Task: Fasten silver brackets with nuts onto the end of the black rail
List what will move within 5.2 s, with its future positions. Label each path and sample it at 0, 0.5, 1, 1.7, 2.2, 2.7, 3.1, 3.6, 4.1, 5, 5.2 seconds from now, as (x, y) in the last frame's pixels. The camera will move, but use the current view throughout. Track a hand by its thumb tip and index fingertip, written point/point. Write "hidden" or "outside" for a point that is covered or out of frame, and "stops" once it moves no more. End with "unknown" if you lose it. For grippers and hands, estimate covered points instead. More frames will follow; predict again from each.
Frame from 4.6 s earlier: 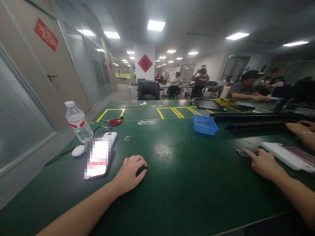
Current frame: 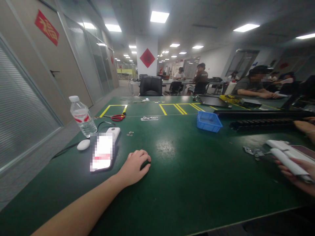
black rail with white frame: (289, 164) (244, 165) (206, 166) (168, 178) stops
silver bracket: (248, 150) (248, 150) (248, 150) (248, 150) (231, 143) (186, 138) (142, 145) (142, 146) (138, 147) stops
silver bracket: (258, 153) (258, 153) (258, 153) (258, 153) (215, 150) (177, 148) (149, 146) (148, 148) (146, 148) (151, 143) (151, 143)
left hand: (148, 165)/(150, 163) (148, 165)/(151, 163) (150, 166)/(154, 163) (166, 202)/(179, 184) (165, 202)/(178, 185) (165, 203)/(178, 185) (165, 204)/(177, 185) (143, 150)/(146, 144) (142, 147)/(142, 148) (139, 144)/(139, 145) (139, 144)/(138, 141)

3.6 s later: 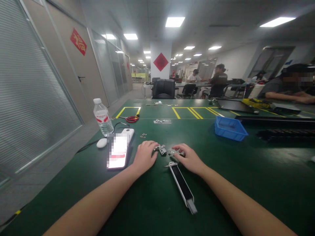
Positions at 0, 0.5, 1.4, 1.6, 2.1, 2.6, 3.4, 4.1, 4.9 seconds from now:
black rail with white frame: (182, 185) (182, 185) (182, 185) (182, 185) (182, 185) (182, 185) (182, 185) (173, 183) (173, 182)
silver bracket: (157, 148) (153, 149) (154, 150) (154, 150) (153, 149) (147, 148) (142, 147) stops
silver bracket: (163, 151) (161, 151) (166, 147) (166, 147) (166, 145) (162, 151) (154, 151) (148, 151) (148, 151)
left hand: (157, 153)/(160, 147) (156, 149)/(156, 151) (153, 146)/(153, 148) (152, 146)/(152, 142) (152, 147)/(155, 145) (150, 150)/(151, 146) (159, 156)/(160, 152) (162, 164)/(167, 163) (162, 164)/(164, 163)
right hand: (175, 154)/(172, 149) (163, 154)/(159, 151) (169, 142)/(169, 145) (168, 142)/(168, 145) (169, 141)/(169, 144) (163, 147)/(164, 147) (175, 154)/(170, 152) (176, 157)/(176, 158) (177, 163)/(173, 162)

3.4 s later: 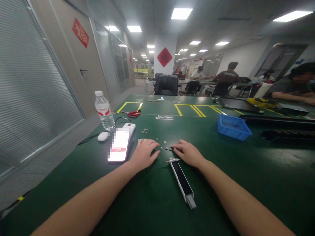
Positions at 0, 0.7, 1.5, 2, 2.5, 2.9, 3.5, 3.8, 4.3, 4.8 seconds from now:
black rail with white frame: (182, 181) (172, 178) stops
silver bracket: (155, 146) (148, 145) stops
left hand: (159, 151)/(161, 147) (162, 159)/(168, 158) (162, 159)/(165, 158) stops
right hand: (175, 150)/(171, 148) (177, 152)/(176, 154) (177, 159)/(174, 158) (176, 160)/(173, 158) (176, 160)/(173, 158) (176, 160)/(173, 158) (176, 162)/(173, 156) (176, 159)/(175, 160) stops

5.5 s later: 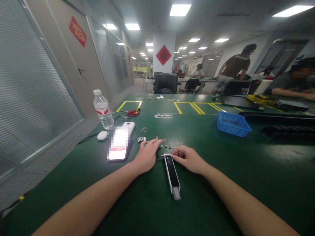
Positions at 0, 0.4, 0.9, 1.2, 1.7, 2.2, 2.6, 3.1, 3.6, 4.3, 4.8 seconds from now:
left hand: (151, 153)/(163, 142) (155, 151)/(165, 146) (154, 153)/(159, 152) (155, 153)/(155, 153) (156, 153)/(156, 155) (154, 153)/(158, 153) (153, 153)/(156, 155) (157, 156)/(159, 157) stops

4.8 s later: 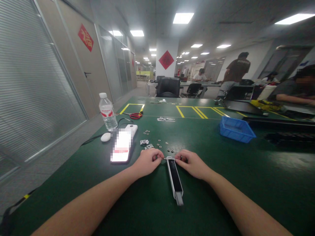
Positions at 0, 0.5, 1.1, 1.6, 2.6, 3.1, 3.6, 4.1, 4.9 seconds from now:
left hand: (159, 159)/(163, 160) (162, 160)/(165, 160) (163, 160)/(165, 159) (164, 161)/(166, 159) (164, 163)/(161, 143) (162, 160)/(166, 145) (157, 155)/(163, 151) (160, 158)/(164, 153) (160, 159)/(164, 159)

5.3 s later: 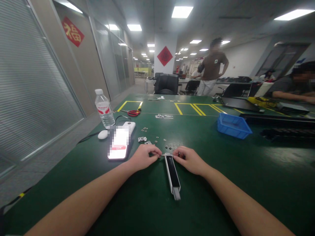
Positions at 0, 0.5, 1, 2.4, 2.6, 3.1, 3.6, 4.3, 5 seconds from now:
left hand: (158, 156)/(162, 156) (161, 157)/(163, 157) (161, 157)/(162, 158) (158, 157)/(161, 157) (159, 157)/(160, 157) (161, 157)/(162, 156) (162, 157)/(163, 156) (152, 149)/(159, 139) (154, 148)/(159, 146)

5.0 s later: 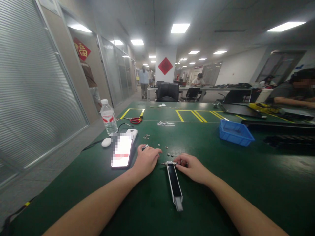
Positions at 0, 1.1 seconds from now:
left hand: (156, 156)/(161, 154) (168, 165)/(168, 161)

